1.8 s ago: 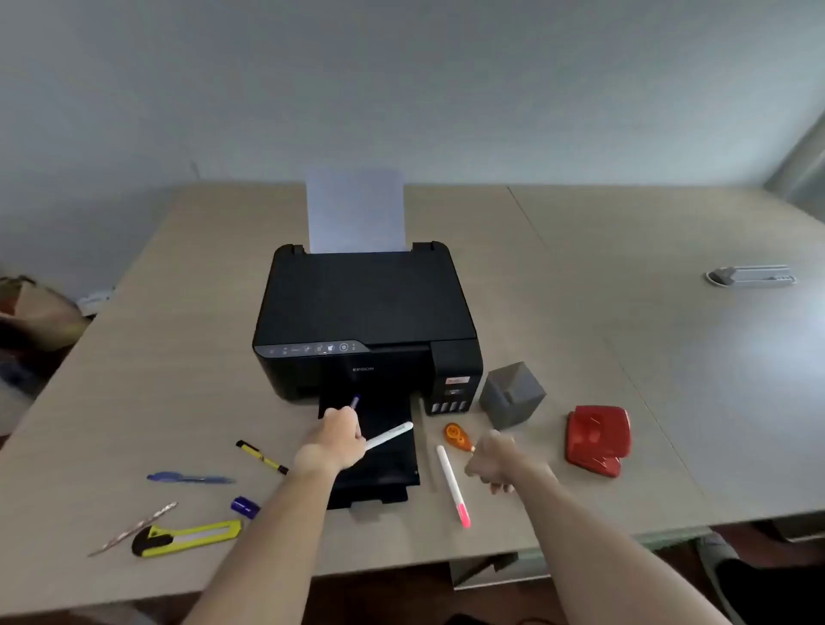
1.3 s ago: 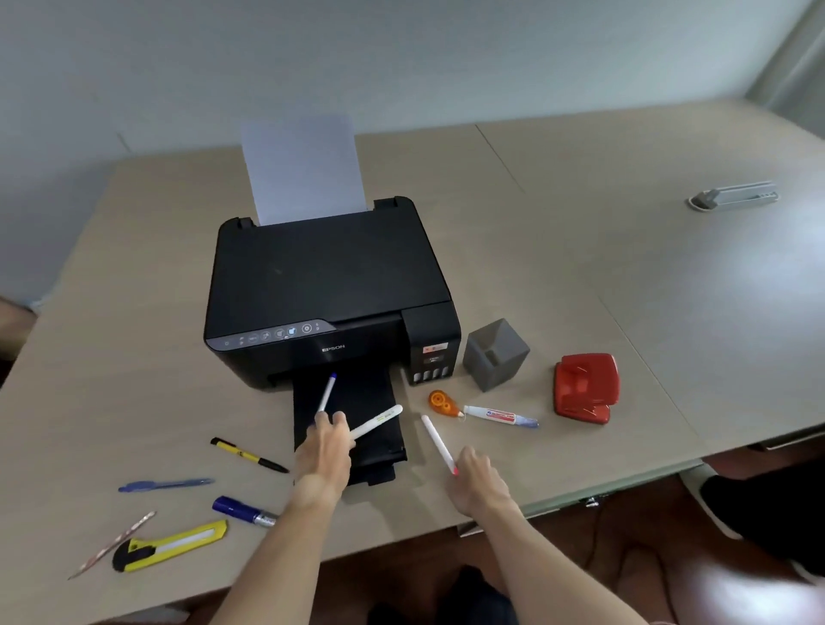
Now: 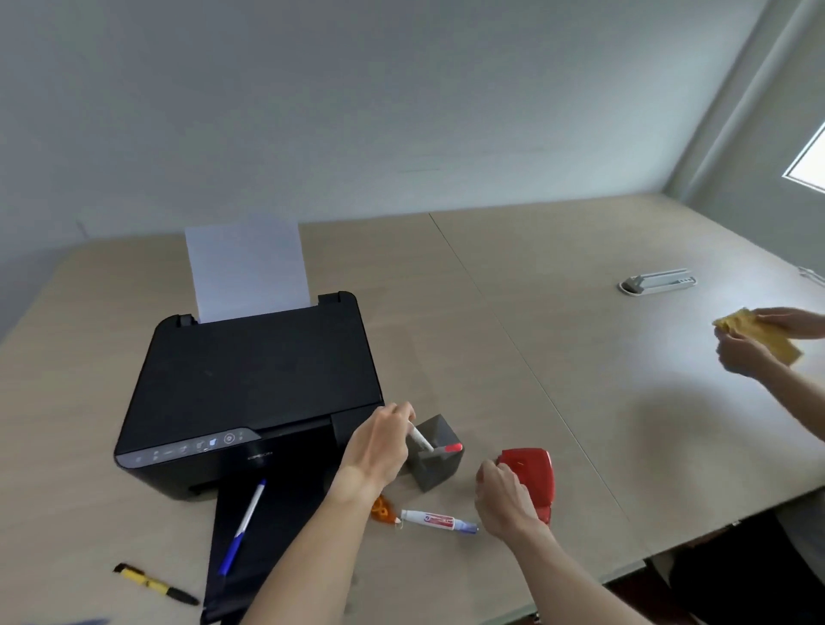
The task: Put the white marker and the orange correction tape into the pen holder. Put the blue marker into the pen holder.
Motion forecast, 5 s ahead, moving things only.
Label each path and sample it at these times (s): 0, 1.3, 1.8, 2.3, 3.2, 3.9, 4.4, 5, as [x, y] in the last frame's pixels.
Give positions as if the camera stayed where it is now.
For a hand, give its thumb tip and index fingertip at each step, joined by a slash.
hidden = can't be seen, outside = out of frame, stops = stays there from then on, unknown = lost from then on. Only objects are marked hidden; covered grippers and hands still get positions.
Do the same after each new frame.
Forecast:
white correction pen with blue cap: [438, 521] [474, 447] [435, 434] stops
orange correction tape: [384, 510] [400, 524] [430, 453] stops
blue and white pen: [242, 527] [242, 527] [242, 527] [242, 527] [242, 527] [261, 543] [335, 460] [458, 418]
thick blue marker: outside outside outside outside outside outside [203, 508] [387, 444]
left hand: [404, 418]/[409, 419] [389, 534]/[389, 509] [428, 459]/[426, 435] [423, 445]/[425, 424] outside outside [208, 520]/[211, 503] [379, 428]/[381, 412]
right hand: [489, 485]/[483, 481] [526, 460]/[510, 453] [490, 448]/[466, 413] [497, 470]/[492, 476] [272, 543]/[234, 536] [249, 552]/[234, 553] [334, 469]/[325, 456] [469, 405]/[462, 398]

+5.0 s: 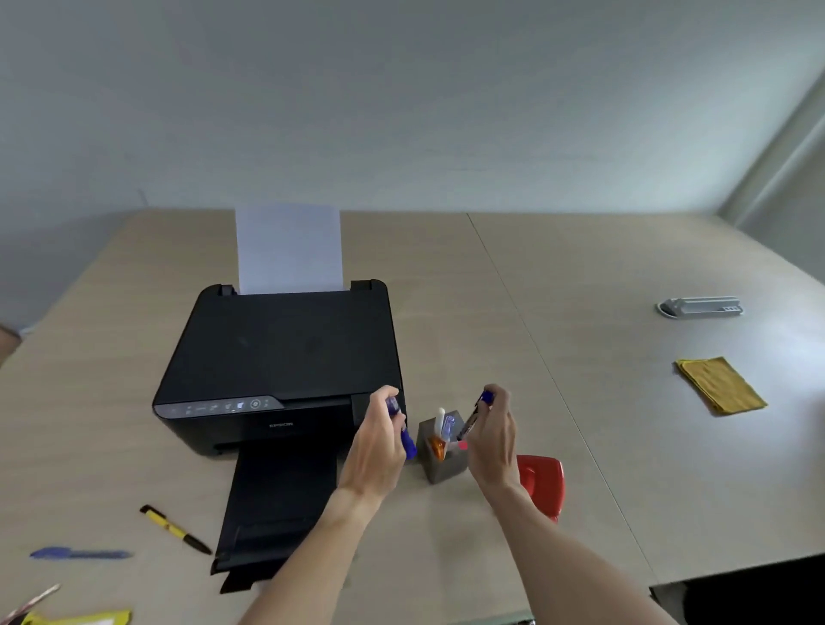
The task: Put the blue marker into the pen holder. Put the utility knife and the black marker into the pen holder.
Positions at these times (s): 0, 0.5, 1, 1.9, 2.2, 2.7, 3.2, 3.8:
blue and white pen: [474, 415] [455, 417] stops
thick blue marker: [402, 429] [446, 427] [449, 435] [460, 429] stops
yellow utility knife: [77, 619] [77, 619] [77, 619] [77, 619] outside [110, 618] [208, 510] [407, 437]
yellow and black pen: [175, 530] [175, 530] [175, 530] [175, 530] [157, 523] [144, 538] [284, 469] [475, 445]
left hand: [397, 413]/[400, 398] [446, 413]/[446, 396] [444, 413]/[454, 396] [125, 551]/[134, 549] outside/[30, 623] outside [149, 541]/[157, 519] [390, 454]/[394, 424]
right hand: [487, 404]/[480, 396] [492, 445]/[480, 420] [502, 446]/[490, 448] [221, 510]/[218, 520] [148, 535]/[149, 533] [156, 576]/[143, 561] [309, 489]/[291, 477] [502, 456]/[482, 441]

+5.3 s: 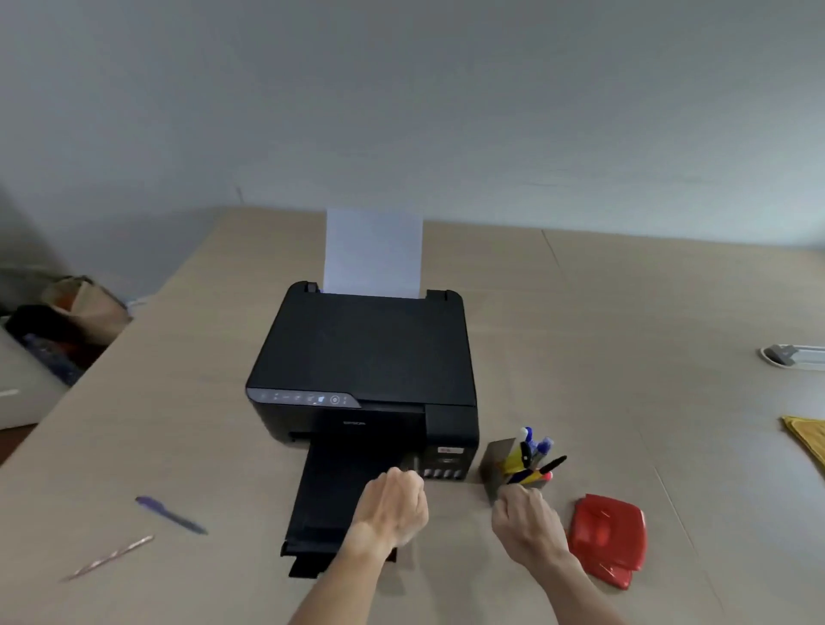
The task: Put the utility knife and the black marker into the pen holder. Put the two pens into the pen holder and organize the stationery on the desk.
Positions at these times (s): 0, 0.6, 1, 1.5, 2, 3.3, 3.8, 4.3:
white marker: [509, 440] [509, 440] [509, 440] [509, 440] [509, 440] [509, 440] [513, 438] [513, 393]
white highlighter with pink cap: [545, 477] [545, 477] [545, 477] [545, 477] [545, 477] [545, 477] [541, 477] [532, 426]
blue and white pen: [528, 438] [528, 438] [528, 438] [528, 438] [528, 438] [528, 438] [528, 438] [526, 393]
thick blue marker: [539, 454] [539, 454] [539, 454] [539, 454] [539, 454] [539, 454] [535, 457] [528, 408]
blue ballpoint pen: [171, 515] [171, 515] [162, 515] [219, 486] [439, 473] hidden hidden hidden
red and white patterned pencil: [108, 558] [108, 558] [121, 562] [171, 509] hidden hidden hidden hidden
gray pen holder: [511, 472] [511, 472] [511, 472] [511, 472] [511, 472] [511, 472] [512, 470] [515, 428]
red hole punch: [607, 539] [607, 539] [607, 539] [607, 539] [607, 539] [607, 539] [607, 539] [607, 498]
left hand: [405, 484]/[405, 510] [133, 526]/[137, 534] [75, 609]/[60, 597] [132, 516]/[135, 510] [357, 453]/[358, 461] [522, 496]/[526, 476] [553, 500]/[519, 450] [509, 433]/[518, 396]
right hand: [503, 504]/[509, 522] [215, 485]/[220, 495] [172, 535]/[186, 517] [251, 479]/[236, 479] [485, 468]/[476, 471] [632, 539]/[633, 508] [631, 570]/[630, 521] [588, 531]/[607, 499]

